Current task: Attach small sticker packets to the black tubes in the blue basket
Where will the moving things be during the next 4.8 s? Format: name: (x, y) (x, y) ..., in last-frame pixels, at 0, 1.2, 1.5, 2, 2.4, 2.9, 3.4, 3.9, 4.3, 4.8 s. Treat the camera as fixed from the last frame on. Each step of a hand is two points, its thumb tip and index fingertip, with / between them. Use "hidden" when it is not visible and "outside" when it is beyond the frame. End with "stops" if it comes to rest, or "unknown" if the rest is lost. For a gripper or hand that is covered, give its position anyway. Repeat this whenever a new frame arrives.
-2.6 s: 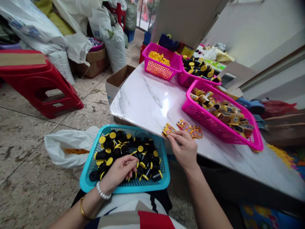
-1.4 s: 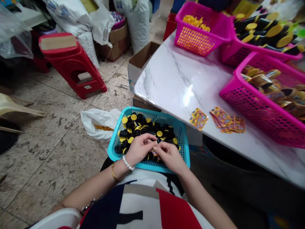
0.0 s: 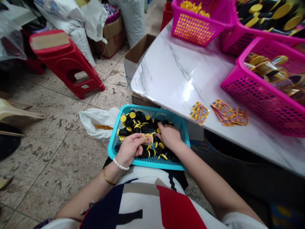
yellow printed sticker sleeve: (148, 139) (146, 138) (147, 139) (152, 140) (152, 143) (155, 142) (153, 142) (151, 146) (152, 146) (267, 85)
black tube with yellow cap: hidden (154, 137) (155, 137) (157, 140) (155, 143) (156, 142) (154, 142) (151, 147) (152, 147) (267, 85)
left hand: (147, 137)/(145, 138) (146, 136)/(145, 138) (147, 135)/(145, 139) (149, 138)/(148, 134) (156, 145)/(156, 140) (157, 144)/(161, 139) (152, 138)/(151, 143) (151, 136)/(150, 146) (153, 136)/(153, 146) (156, 137)/(158, 140)
right hand: (156, 132)/(159, 126) (158, 137)/(157, 133) (159, 135)/(158, 135) (158, 144)/(159, 136) (160, 148)/(157, 137) (158, 146)/(158, 140) (156, 147)/(155, 137) (155, 148)/(154, 145) (157, 148)/(155, 146) (241, 106)/(247, 94)

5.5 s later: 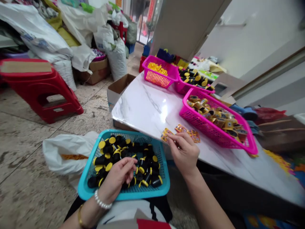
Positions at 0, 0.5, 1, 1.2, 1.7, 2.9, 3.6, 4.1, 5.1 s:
yellow printed sticker sleeve: (167, 134) (132, 173) (132, 170) (130, 171) (131, 166) (131, 163) (132, 163) (132, 160) (134, 162)
black tube with yellow cap: hidden hidden hidden hidden hidden hidden (138, 166) (149, 165) (147, 164)
left hand: (136, 160)/(138, 162) (133, 163)/(132, 168) (128, 167)/(129, 173) (127, 169)/(128, 170) (130, 165)/(127, 170) (130, 160)/(128, 163) (132, 160)/(130, 162) (130, 159)/(128, 161) (133, 162)/(132, 161)
right hand: (167, 139)/(164, 136) (136, 166)/(136, 171) (138, 166)/(139, 176) (134, 171)/(133, 177) (149, 162)/(152, 157) (149, 158)/(143, 148) (136, 174)/(136, 155) (146, 171)/(146, 160) (143, 171)/(144, 159)

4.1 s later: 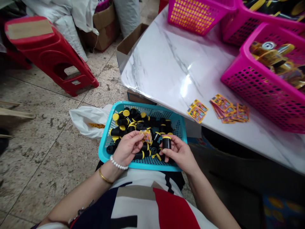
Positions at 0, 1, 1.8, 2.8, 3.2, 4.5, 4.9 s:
yellow printed sticker sleeve: (147, 136) (149, 138) (149, 139) (148, 142) (154, 143) (273, 93) hidden
black tube with yellow cap: (167, 142) (164, 141) (160, 140) (156, 143) (156, 143) (273, 93) hidden
left hand: (145, 135)/(143, 136) (148, 138)/(147, 137) (149, 137)/(147, 138) (154, 146)/(153, 140) (158, 146)/(158, 138) (159, 144)/(161, 141) (153, 143)/(155, 145)
right hand: (163, 149)/(163, 137) (159, 147)/(161, 135) (159, 143)/(161, 134) (155, 149)/(158, 138) (161, 151)/(160, 140) (271, 104)/(302, 90) (212, 110)/(212, 101)

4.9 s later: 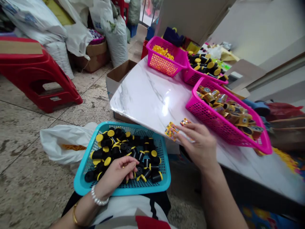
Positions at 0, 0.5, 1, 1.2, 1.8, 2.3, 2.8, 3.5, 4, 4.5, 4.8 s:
yellow printed sticker sleeve: (172, 130) (158, 145) (138, 162) (139, 158) (120, 163) (113, 153) (118, 156) (121, 159) (124, 165) (129, 163) (130, 162)
black tube with yellow cap: hidden hidden hidden hidden hidden (127, 146) (129, 154) (130, 161) (128, 166) (131, 164) (132, 163)
left hand: (137, 162)/(139, 165) (149, 153)/(150, 154) (136, 156)/(137, 158) (128, 158)/(130, 160) (117, 161)/(117, 163) (111, 153)/(111, 154) (116, 155)/(115, 155) (118, 162)/(117, 151) (130, 167)/(130, 161) (130, 167)/(131, 158) (130, 163)/(131, 157)
right hand: (180, 131)/(179, 124) (159, 154)/(157, 150) (141, 158)/(141, 160) (141, 157)/(140, 161) (128, 159)/(126, 158) (123, 154)/(125, 146) (125, 159)/(122, 149) (125, 166)/(125, 158) (132, 172)/(131, 163) (135, 169)/(134, 158) (135, 169)/(135, 157)

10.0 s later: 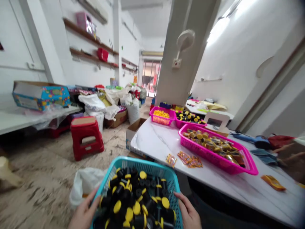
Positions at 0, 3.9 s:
yellow printed sticker sleeve: (171, 160) (145, 200)
left hand: (104, 195)/(105, 189) (144, 188)/(144, 186)
right hand: (179, 198)/(175, 194) (147, 189)/(149, 200)

